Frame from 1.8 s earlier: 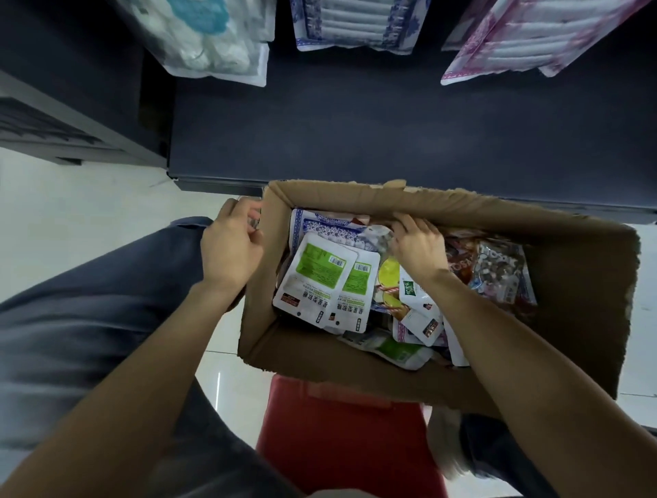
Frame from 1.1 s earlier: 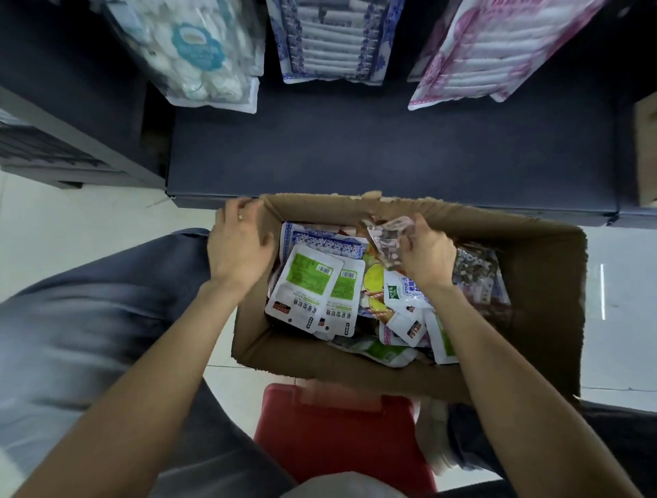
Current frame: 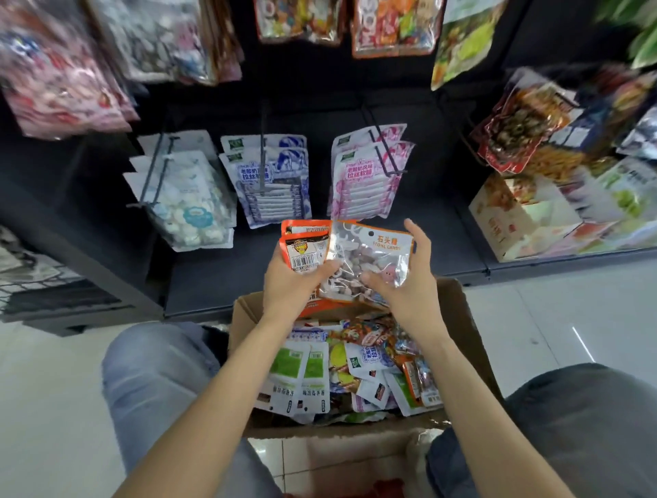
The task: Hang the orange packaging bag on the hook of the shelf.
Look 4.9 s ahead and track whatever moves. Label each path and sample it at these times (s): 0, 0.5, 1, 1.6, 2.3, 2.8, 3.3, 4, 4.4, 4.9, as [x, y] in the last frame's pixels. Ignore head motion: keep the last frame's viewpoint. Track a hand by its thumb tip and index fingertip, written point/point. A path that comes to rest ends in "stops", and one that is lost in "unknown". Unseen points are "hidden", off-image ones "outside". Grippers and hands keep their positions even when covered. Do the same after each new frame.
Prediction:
orange-edged stone candy bag: [370, 263] [175, 68] [130, 24] [148, 10] [142, 17] stops
orange jelly bean bag: [308, 262] [122, 145] [87, 103] [41, 143] [159, 119] [217, 104] [309, 31] outside outside outside
orange jelly bean bag: [305, 226] [74, 72] [27, 32] outside [142, 73] [134, 90] [241, 39] [285, 67] [287, 72] [236, 58]
left hand: [341, 260]/[314, 245] [130, 109]/[90, 89] [80, 53]/[29, 44] [35, 109]/outside [137, 75]/[153, 89] [165, 64]/[152, 47] [293, 41]/outside [287, 18]/outside [279, 15]/outside [243, 88]/outside
right hand: [363, 273]/[404, 222] [175, 81]/outside [122, 26]/outside [155, 34]/outside [195, 136]/[166, 109] [242, 73]/[243, 69] [308, 49]/outside outside outside [297, 9]/outside

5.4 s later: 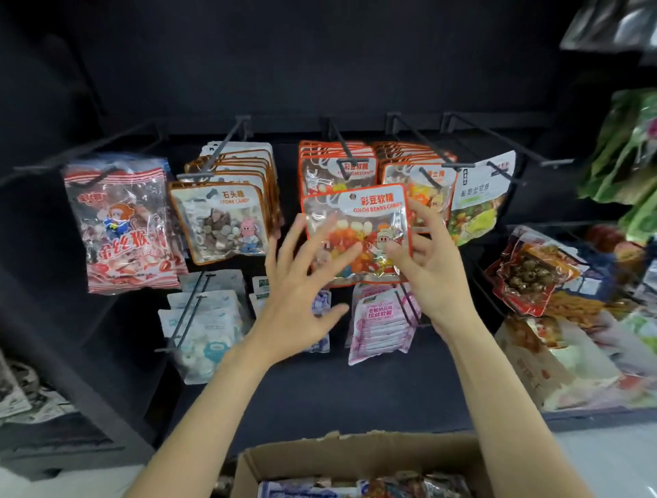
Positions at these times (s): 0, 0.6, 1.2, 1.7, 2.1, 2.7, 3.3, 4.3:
orange jelly bean bag: [357, 235] [347, 213] [347, 215] [347, 214] [333, 183] [338, 190] stops
left hand: [346, 297]/[357, 239] [343, 232]/[316, 175] [341, 234]/[313, 176] [342, 230]/[313, 172] [324, 201]/[309, 150] [336, 374]/[338, 362] outside outside
right hand: [383, 240]/[399, 199] [374, 214]/[375, 176] [374, 213]/[376, 176] [375, 208]/[377, 178] [342, 218]/[347, 184] [394, 394]/[386, 388] outside outside

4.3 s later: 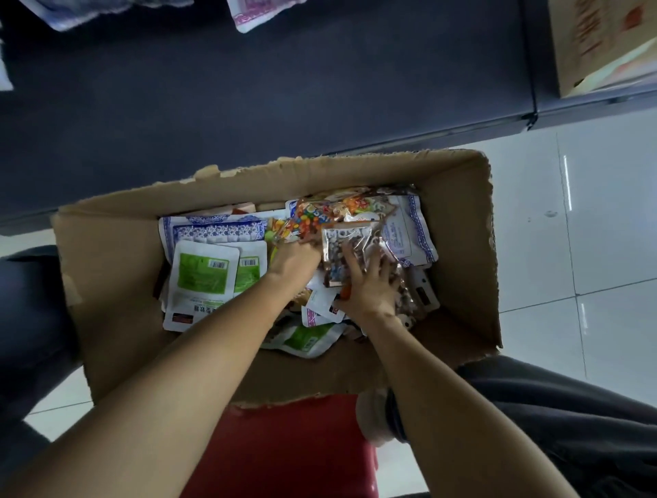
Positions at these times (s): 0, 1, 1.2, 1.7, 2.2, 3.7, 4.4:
orange-edged stone candy bag: [347, 252] [325, 262] [308, 247] hidden hidden hidden hidden
orange-edged stone candy bag: [398, 287] [355, 309] [370, 306] hidden hidden hidden hidden
left hand: [303, 256]/[312, 251] [319, 276]/[298, 242] [296, 262]/[270, 228] outside unknown
right hand: [331, 298]/[347, 240] [363, 298]/[390, 277] [381, 295]/[381, 285] [44, 426]/[0, 403] unknown

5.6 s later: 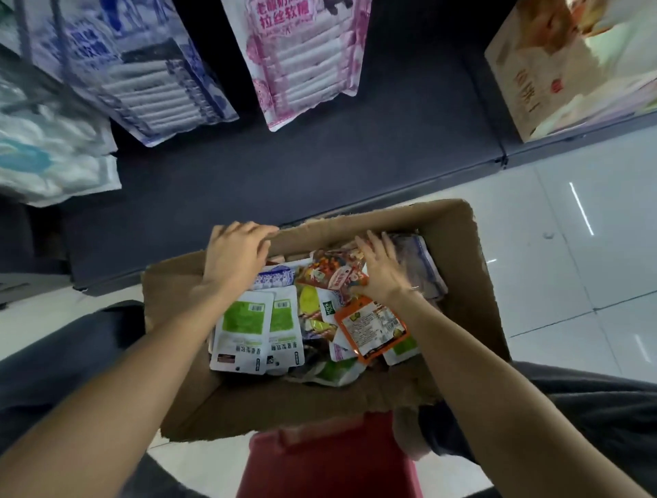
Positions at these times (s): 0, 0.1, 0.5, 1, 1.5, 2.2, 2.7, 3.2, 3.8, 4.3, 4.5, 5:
orange-edged stone candy bag: hidden hidden hidden [377, 271] [377, 271] [362, 277] [336, 271] [287, 205] hidden hidden hidden hidden
orange fruit chew bag: hidden hidden hidden [326, 293] [325, 283] [309, 269] [260, 276] [145, 292] hidden hidden outside hidden
left hand: [266, 237]/[274, 226] [262, 236]/[274, 228] [258, 238]/[272, 232] [264, 242]/[275, 225] [271, 253]/[276, 224] [335, 293]/[357, 270] [297, 314]/[320, 290] [130, 299]/[9, 241] unknown
right hand: [350, 289]/[360, 236] [349, 288]/[356, 236] [370, 260]/[362, 248] [358, 328]/[348, 310] [372, 298]/[356, 290] [361, 300]/[349, 295] [339, 269]/[346, 272] [308, 205]/[311, 182] unknown

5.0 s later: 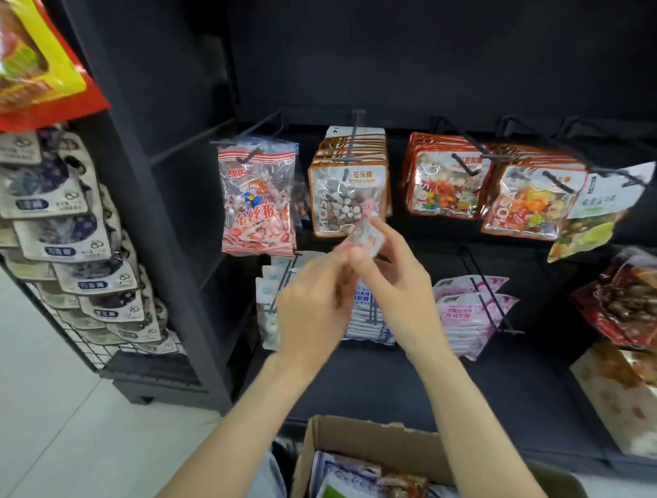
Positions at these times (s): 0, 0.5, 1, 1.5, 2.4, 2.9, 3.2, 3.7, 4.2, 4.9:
orange fruit chew bag: [364, 238] [454, 273] [553, 230] [550, 221] [538, 197] stops
orange jelly bean bag: outside outside outside outside outside outside outside [425, 472] [403, 473] [428, 491]
left hand: [349, 272]/[355, 248] [426, 257]/[424, 217] [525, 215]/[536, 180] [532, 220]/[527, 177] [477, 325]/[482, 318] [392, 425]/[397, 418] [382, 435]/[390, 423] [378, 443]/[389, 424] [379, 447]/[387, 433] outside/[448, 445]
right hand: [356, 249]/[360, 220] [477, 245]/[478, 235] [571, 231]/[601, 196] [574, 212]/[596, 180] [527, 370]/[515, 360] outside outside outside [416, 491]/[433, 497] outside/[448, 495]

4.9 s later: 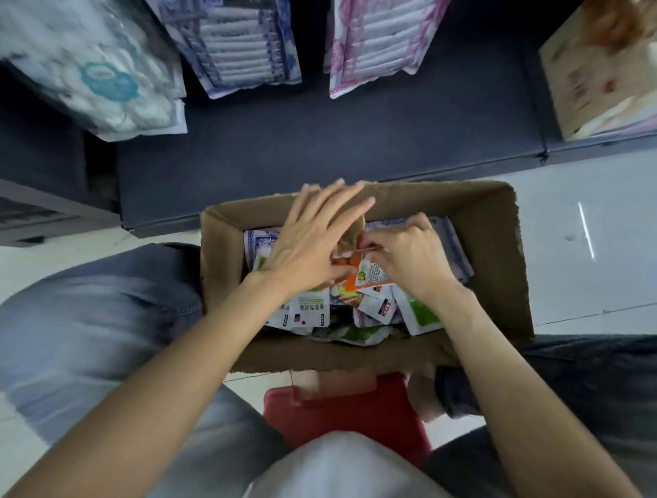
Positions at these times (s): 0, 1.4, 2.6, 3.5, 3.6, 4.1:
orange fruit chew bag: [368, 270] [442, 62] hidden hidden hidden hidden
orange jelly bean bag: [349, 244] [132, 139] hidden hidden hidden hidden
left hand: [357, 274]/[366, 197] [214, 107]/[198, 75] unknown
right hand: [372, 253]/[367, 246] [531, 46]/outside unknown

